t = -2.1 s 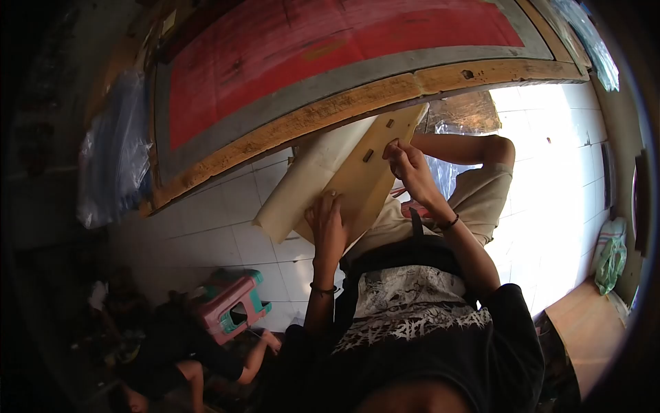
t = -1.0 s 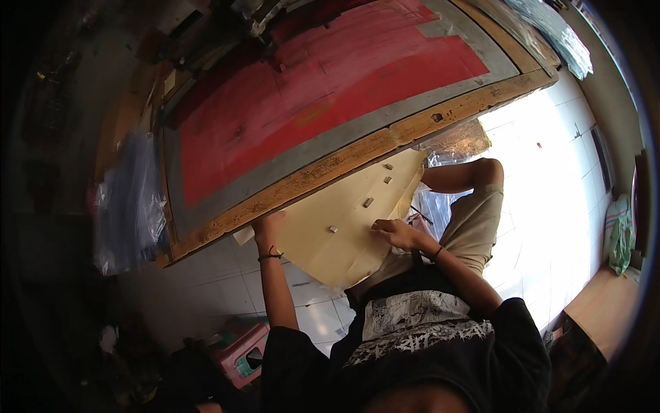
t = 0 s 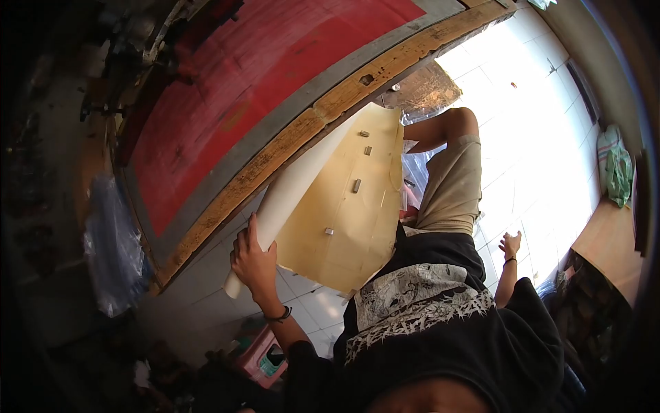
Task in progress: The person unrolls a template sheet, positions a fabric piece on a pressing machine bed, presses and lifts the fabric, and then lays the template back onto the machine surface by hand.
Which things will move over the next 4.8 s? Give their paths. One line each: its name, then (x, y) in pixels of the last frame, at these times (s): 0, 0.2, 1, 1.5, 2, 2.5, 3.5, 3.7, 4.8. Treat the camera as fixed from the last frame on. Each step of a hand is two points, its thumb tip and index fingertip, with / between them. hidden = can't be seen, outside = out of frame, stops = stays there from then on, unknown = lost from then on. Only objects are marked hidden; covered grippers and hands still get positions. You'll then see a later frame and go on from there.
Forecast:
tan template sheet with small metal blocks: (342, 204) (343, 202) (369, 235) (357, 231) (355, 213) (354, 215) (355, 214) (352, 207) (351, 238)
curled cream paper sheet: (292, 186) (293, 183) (315, 206) (305, 202) (309, 182) (311, 187) (318, 181) (316, 174) (319, 194)
left hand: (267, 240)/(252, 214) (269, 238)/(252, 213) (341, 251)/(320, 229) (313, 249)/(304, 230) (311, 211)/(291, 200) (320, 210)/(307, 205) (322, 205)/(304, 191) (318, 203)/(298, 181) (316, 218)/(296, 178)
right hand: (506, 233)/(518, 229) (512, 211)/(522, 207) (330, 198)/(323, 182) (335, 202)/(329, 182) (335, 169)/(335, 157) (326, 172)/(327, 161) (343, 195)/(319, 161) (340, 176)/(317, 149) (330, 200)/(315, 190)

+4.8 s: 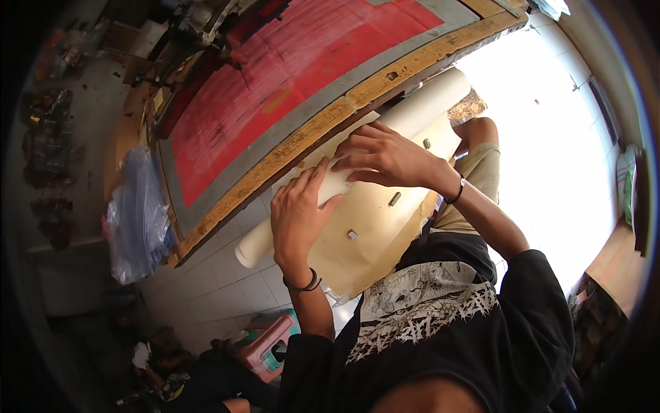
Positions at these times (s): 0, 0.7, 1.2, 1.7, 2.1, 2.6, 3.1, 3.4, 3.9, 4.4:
curled cream paper sheet: (345, 173) (342, 181) (346, 182) (343, 184) (346, 185) (351, 182) (351, 176) (353, 172) (359, 170) (371, 169)
strip of translucent tape: hidden hidden hidden hidden hidden (369, 187) (365, 188) (370, 191) (392, 197) (408, 200)
left hand: (340, 197)/(326, 158) (343, 199)/(331, 159) (345, 198)/(333, 155) (349, 202)/(338, 160) (351, 202)/(340, 157) (352, 203)/(339, 158) (345, 200)/(327, 158) (339, 197)/(321, 155) (337, 191)/(327, 171) (339, 189)/(324, 165)
right hand: (355, 180)/(343, 169) (352, 179)/(351, 167) (359, 174)/(359, 163) (362, 179)/(358, 163) (366, 180)/(358, 167) (371, 179)/(368, 169) (381, 193)/(376, 181) (389, 194)/(381, 186) (418, 197)/(418, 199) (439, 205)/(436, 201)

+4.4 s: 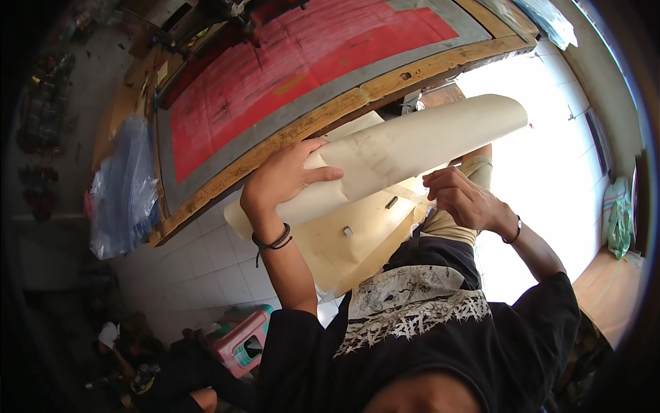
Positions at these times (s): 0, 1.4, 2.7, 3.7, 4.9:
curled cream paper sheet: (376, 160) (390, 158) (352, 197) (357, 189) (351, 197)
strip of translucent tape: (408, 194) (435, 207) (358, 186) (370, 187) (362, 180)
left hand: (344, 175)/(328, 152) (345, 173)/(329, 148) (342, 219)/(330, 182) (332, 214)/(322, 180) (340, 218)/(329, 183)
right hand: (438, 202)/(437, 197) (461, 215)/(465, 213) (372, 191)/(365, 181) (395, 196)/(388, 183) (373, 182)/(369, 173)

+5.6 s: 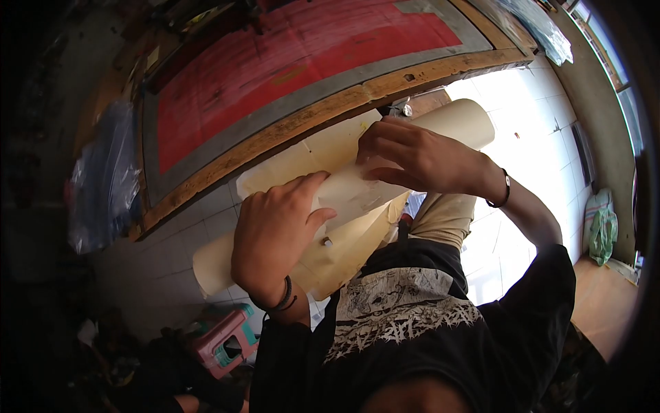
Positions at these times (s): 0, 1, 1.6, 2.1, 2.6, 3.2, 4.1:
curled cream paper sheet: (349, 193) (341, 192) (340, 177) (341, 162) (345, 157) (350, 156) (351, 155)
strip of translucent tape: (359, 176) (359, 187) (354, 187) (359, 187) (380, 199) (386, 202) (446, 197)
left hand: (329, 211)/(320, 179) (325, 204)/(314, 176) (311, 176)/(297, 162) (291, 168)/(281, 159) (289, 168)/(280, 164) (289, 167)/(281, 164) (283, 166)/(274, 160)
right hand: (374, 178)/(370, 162) (367, 179)/(357, 163) (372, 183)/(359, 175) (389, 200)/(379, 193) (405, 215)/(400, 207) (422, 214)/(414, 211) (458, 208)/(461, 202)

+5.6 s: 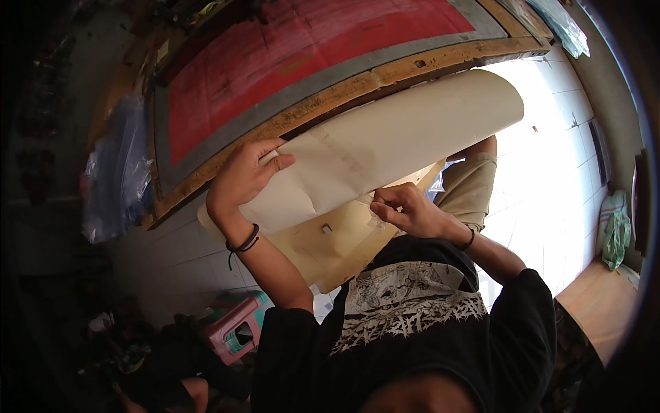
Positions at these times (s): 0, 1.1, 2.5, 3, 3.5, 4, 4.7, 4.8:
curled cream paper sheet: (359, 153) (359, 152) (362, 129) (345, 128) (343, 138) (361, 174) (342, 152) (341, 148)
strip of translucent tape: (371, 206) (383, 201) (477, 163) hidden hidden hidden hidden hidden
left hand: (295, 159)/(281, 146) (286, 184)/(332, 139) (323, 174)/(311, 129) (311, 157)/(294, 123) (324, 184)/(312, 148) (350, 223)/(349, 195) (319, 197)/(292, 171) (306, 198)/(273, 166)
right hand: (374, 207)/(386, 215) (385, 212)/(401, 223) (500, 166)/(474, 159) (520, 241)/(516, 245) (533, 250)/(530, 252) (539, 228)/(547, 226) (419, 132)/(403, 111) (429, 130)/(407, 112)

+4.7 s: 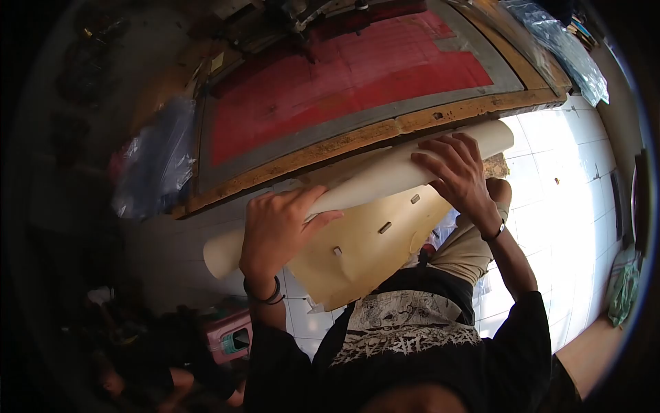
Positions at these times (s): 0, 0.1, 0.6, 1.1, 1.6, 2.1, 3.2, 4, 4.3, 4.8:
tan template sheet with small metal blocks: (363, 232) (363, 232) (369, 264) (371, 248) (371, 195) (361, 233) hidden (371, 231) (362, 225) (372, 236)
curled cream paper sheet: (361, 184) (359, 181) (369, 204) (370, 190) (384, 235) hidden hidden hidden hidden hidden
left hand: (336, 217)/(318, 193) (325, 215)/(304, 186) (284, 248)/(281, 237) (316, 268)/(321, 251) (303, 256)/(306, 234) (307, 251)/(306, 240) (326, 238)/(323, 236) (329, 234)/(327, 226) (333, 236)/(329, 228) (332, 234)/(330, 231)
right hand: (429, 175)/(415, 156) (436, 175)/(418, 157) (483, 178)/(474, 147) (547, 195)/(545, 149) (515, 208)/(506, 172) (321, 82)/(318, 69) (325, 107)/(327, 99) (308, 81)/(302, 58) (303, 77)/(304, 56) (308, 76)/(304, 53)

